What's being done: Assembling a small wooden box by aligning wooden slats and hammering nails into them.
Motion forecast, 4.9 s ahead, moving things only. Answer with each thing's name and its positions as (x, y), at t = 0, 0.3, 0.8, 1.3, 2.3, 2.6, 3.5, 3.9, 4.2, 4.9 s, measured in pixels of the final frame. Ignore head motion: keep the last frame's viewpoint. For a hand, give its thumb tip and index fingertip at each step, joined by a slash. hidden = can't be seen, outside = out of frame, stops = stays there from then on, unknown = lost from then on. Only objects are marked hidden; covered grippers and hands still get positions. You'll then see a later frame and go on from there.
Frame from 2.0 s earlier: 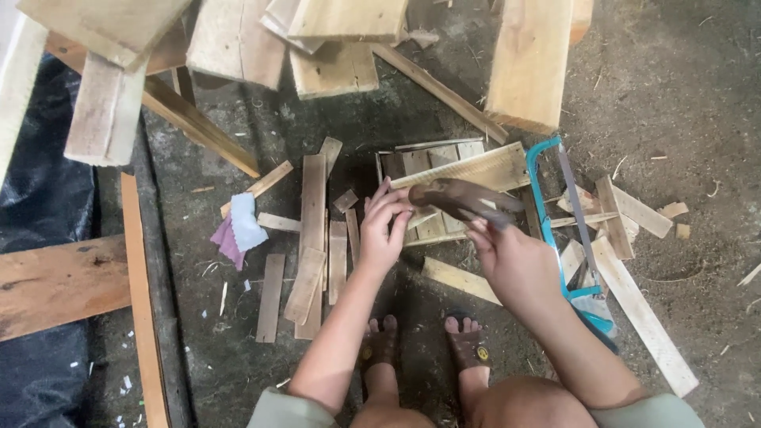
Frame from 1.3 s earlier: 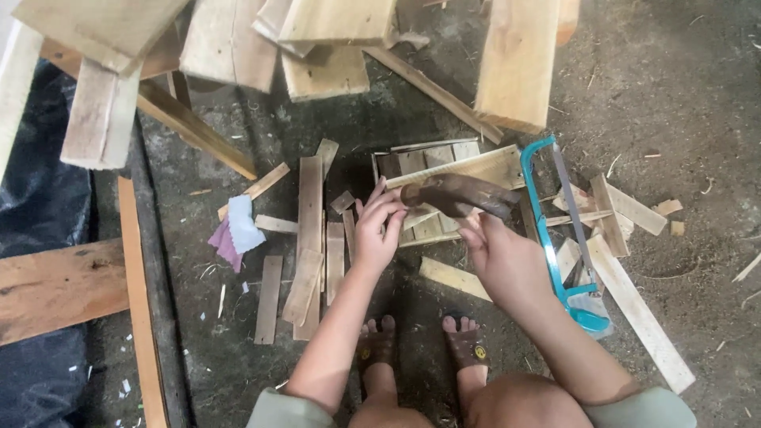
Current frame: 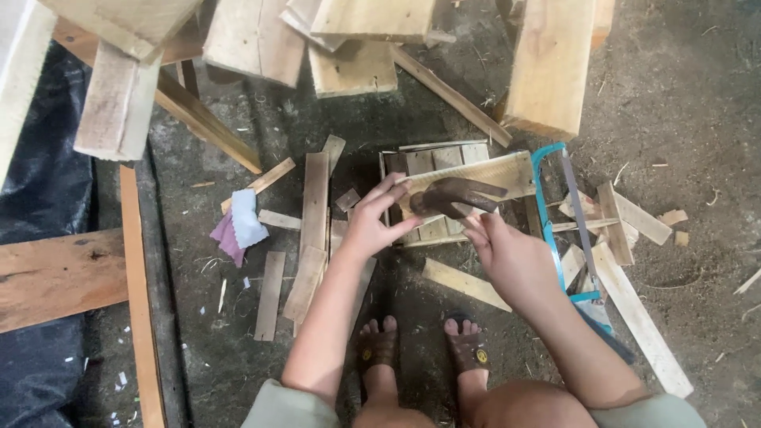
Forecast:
claw hammer: (461, 202) (459, 205) (491, 199) (489, 194) (487, 182) (485, 181) (487, 181) (488, 186) (491, 190) (491, 250)
left hand: (418, 225)/(410, 184) (425, 225)/(415, 185) (424, 226)/(413, 187) (424, 220)/(418, 188) (415, 210)/(416, 209) (412, 210)/(410, 210) (422, 223)/(397, 161) (429, 243)/(397, 172) (428, 239)/(409, 185) (424, 241)/(411, 189)
right hand: (470, 232)/(484, 225) (473, 237)/(485, 229) (492, 233)/(506, 227) (491, 222)/(502, 221) (491, 214)/(503, 217) (489, 213)/(501, 218) (491, 214)/(504, 219) (491, 218)/(504, 219) (494, 223)/(506, 223) (486, 261)/(501, 266)

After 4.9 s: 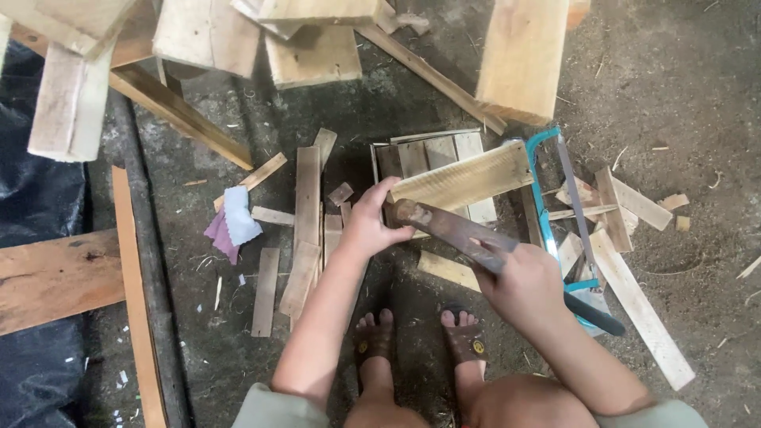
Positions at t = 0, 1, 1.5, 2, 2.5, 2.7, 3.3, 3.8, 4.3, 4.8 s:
claw hammer: (478, 241) (476, 207) (484, 200) (472, 194) (473, 187) (471, 187) (472, 190) (475, 190) (483, 202) (449, 207)
left hand: (413, 234)/(398, 181) (418, 232)/(399, 187) (419, 230)/(399, 181) (416, 230)/(390, 171) (413, 227)/(381, 159) (414, 225)/(390, 169) (412, 217)/(402, 202) (406, 215)/(408, 213) (406, 214)/(406, 212) (402, 212)/(402, 210)
right hand: (473, 253)/(489, 257) (473, 237)/(494, 247) (487, 236)/(506, 236) (483, 227)/(497, 228) (479, 223)/(499, 225) (481, 223)/(497, 221) (481, 225)/(500, 219) (483, 226)/(501, 227) (485, 234)/(503, 233) (460, 236)/(474, 232)

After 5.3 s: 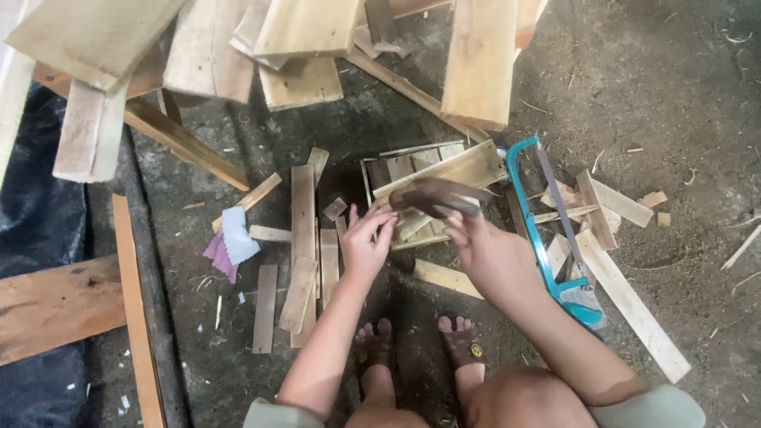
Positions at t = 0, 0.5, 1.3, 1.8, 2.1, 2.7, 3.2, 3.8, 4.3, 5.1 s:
claw hammer: (442, 201) (443, 209) (431, 210) (443, 203) (446, 201) (446, 209) (431, 212) (463, 200) stops
left hand: (395, 220)/(395, 219) (394, 222)/(394, 225) (397, 225)/(396, 227) (401, 224)/(400, 221) (401, 224)/(401, 221) (397, 221)/(397, 226) (398, 223)/(400, 224) (398, 223)/(398, 226) (418, 230)/(400, 206) (413, 232)/(394, 187)
right hand: (449, 232)/(465, 227) (447, 237)/(463, 236) (450, 239)/(461, 227) (453, 235)/(472, 230) (451, 233)/(466, 228) (455, 241)/(468, 235) (448, 243)/(460, 233) (467, 233)/(485, 228) (465, 229)/(482, 225) (464, 236)/(477, 226)

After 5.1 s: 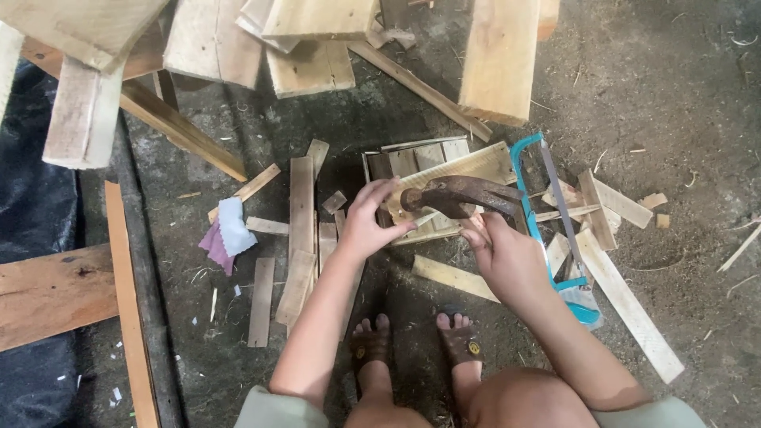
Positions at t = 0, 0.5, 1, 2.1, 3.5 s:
claw hammer: (466, 200) (455, 204) (461, 211) (448, 193) (462, 187)
left hand: (415, 228)/(396, 182) (414, 227)/(386, 179) (412, 228)/(388, 184) (411, 238)/(390, 193) (403, 222)/(398, 210)

